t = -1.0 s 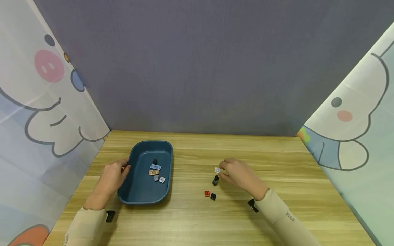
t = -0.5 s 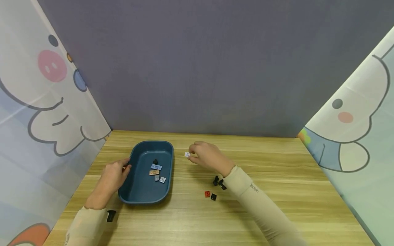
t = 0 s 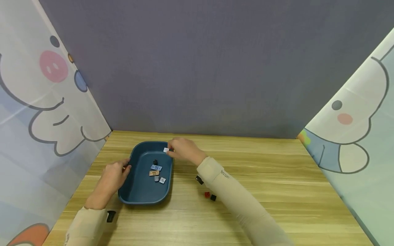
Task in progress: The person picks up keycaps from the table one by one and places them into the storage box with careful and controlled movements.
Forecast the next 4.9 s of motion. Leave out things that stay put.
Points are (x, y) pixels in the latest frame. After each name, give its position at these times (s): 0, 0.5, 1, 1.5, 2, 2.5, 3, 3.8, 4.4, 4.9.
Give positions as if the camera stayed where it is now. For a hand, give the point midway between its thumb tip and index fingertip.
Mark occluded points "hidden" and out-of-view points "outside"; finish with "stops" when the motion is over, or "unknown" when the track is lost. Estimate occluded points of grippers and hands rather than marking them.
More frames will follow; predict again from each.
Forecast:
white keycap: (166, 150) (160, 148) (157, 150) (165, 161) stops
right hand: (165, 154) (159, 153) (156, 153) (159, 154) (169, 155) (188, 158) (210, 169) (212, 194) (209, 201) (209, 201)

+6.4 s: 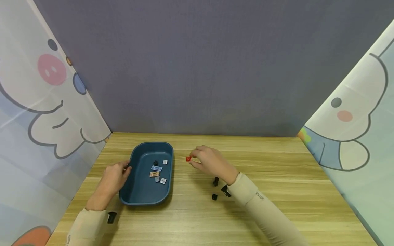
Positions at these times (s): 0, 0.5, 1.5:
red keycap: (188, 159) (165, 148) (149, 162)
right hand: (188, 164) (164, 153) (141, 153)

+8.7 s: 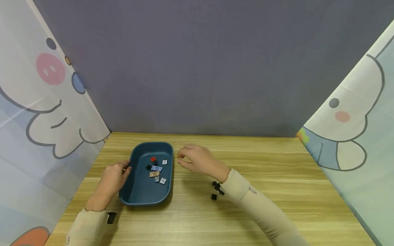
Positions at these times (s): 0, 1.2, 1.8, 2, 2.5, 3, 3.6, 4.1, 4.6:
dark gray keycap: (214, 184) (214, 184) (214, 182) (215, 183) (215, 181) (204, 170) (171, 153) (158, 149) (160, 163)
right hand: (176, 163) (216, 187) (216, 189) (216, 189) (216, 187) (203, 175) (170, 157) (156, 151) (157, 152)

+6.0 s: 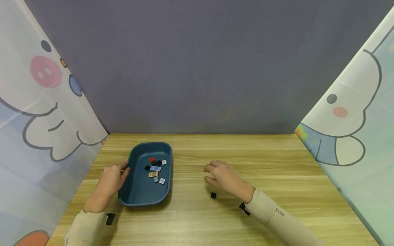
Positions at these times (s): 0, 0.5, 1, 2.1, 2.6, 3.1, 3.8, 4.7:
black keycap: (213, 195) (213, 195) (213, 195) (213, 196) (212, 191) (194, 173) (151, 166) (150, 186)
right hand: (203, 179) (214, 193) (216, 201) (215, 202) (213, 197) (194, 178) (150, 172) (144, 175)

